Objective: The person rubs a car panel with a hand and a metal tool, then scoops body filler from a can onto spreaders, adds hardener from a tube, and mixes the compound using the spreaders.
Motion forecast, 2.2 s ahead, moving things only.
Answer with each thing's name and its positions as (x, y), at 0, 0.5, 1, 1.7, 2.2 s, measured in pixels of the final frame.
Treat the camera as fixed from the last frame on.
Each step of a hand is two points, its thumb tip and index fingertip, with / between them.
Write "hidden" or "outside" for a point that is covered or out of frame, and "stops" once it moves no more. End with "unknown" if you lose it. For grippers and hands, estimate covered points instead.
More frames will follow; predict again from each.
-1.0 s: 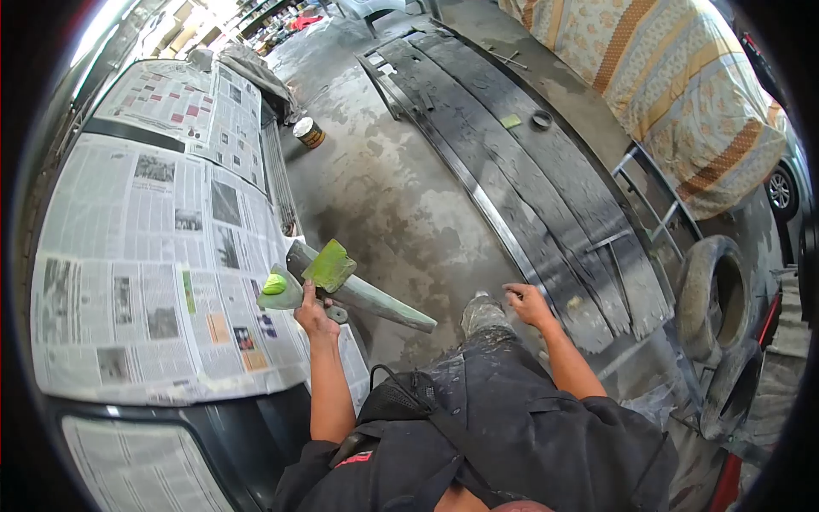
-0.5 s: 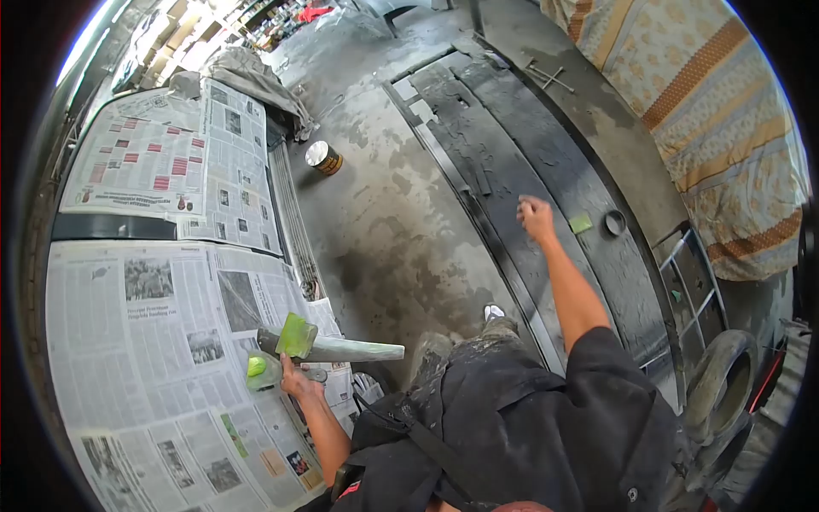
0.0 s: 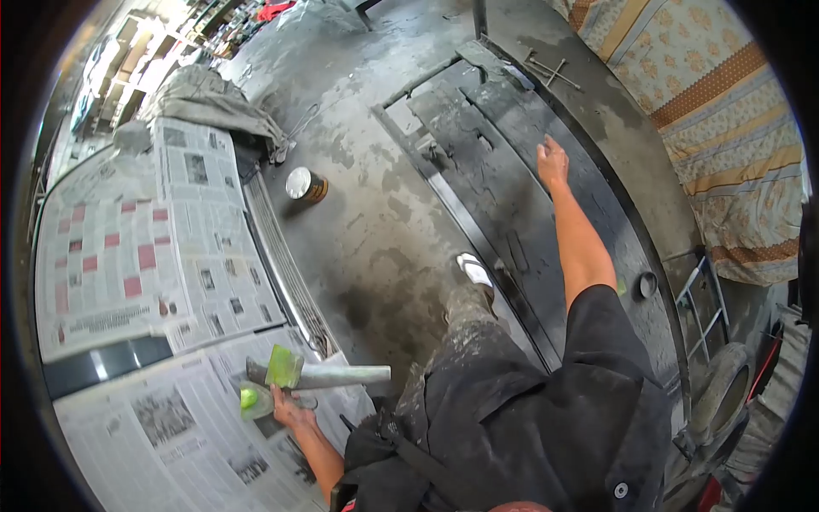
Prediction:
green and grey handheld blower: (284, 376) (275, 351) (318, 429) outside outside
small metal scraper: (520, 78) (517, 67) (378, 201) hidden hidden
left hand: (271, 384)/(274, 380) (259, 361)/(264, 355) (312, 442)/(317, 439) outside outside
right hand: (541, 145)/(547, 136) (522, 82)/(528, 81) (391, 204)/(384, 200) (457, 467)/(460, 466) outside

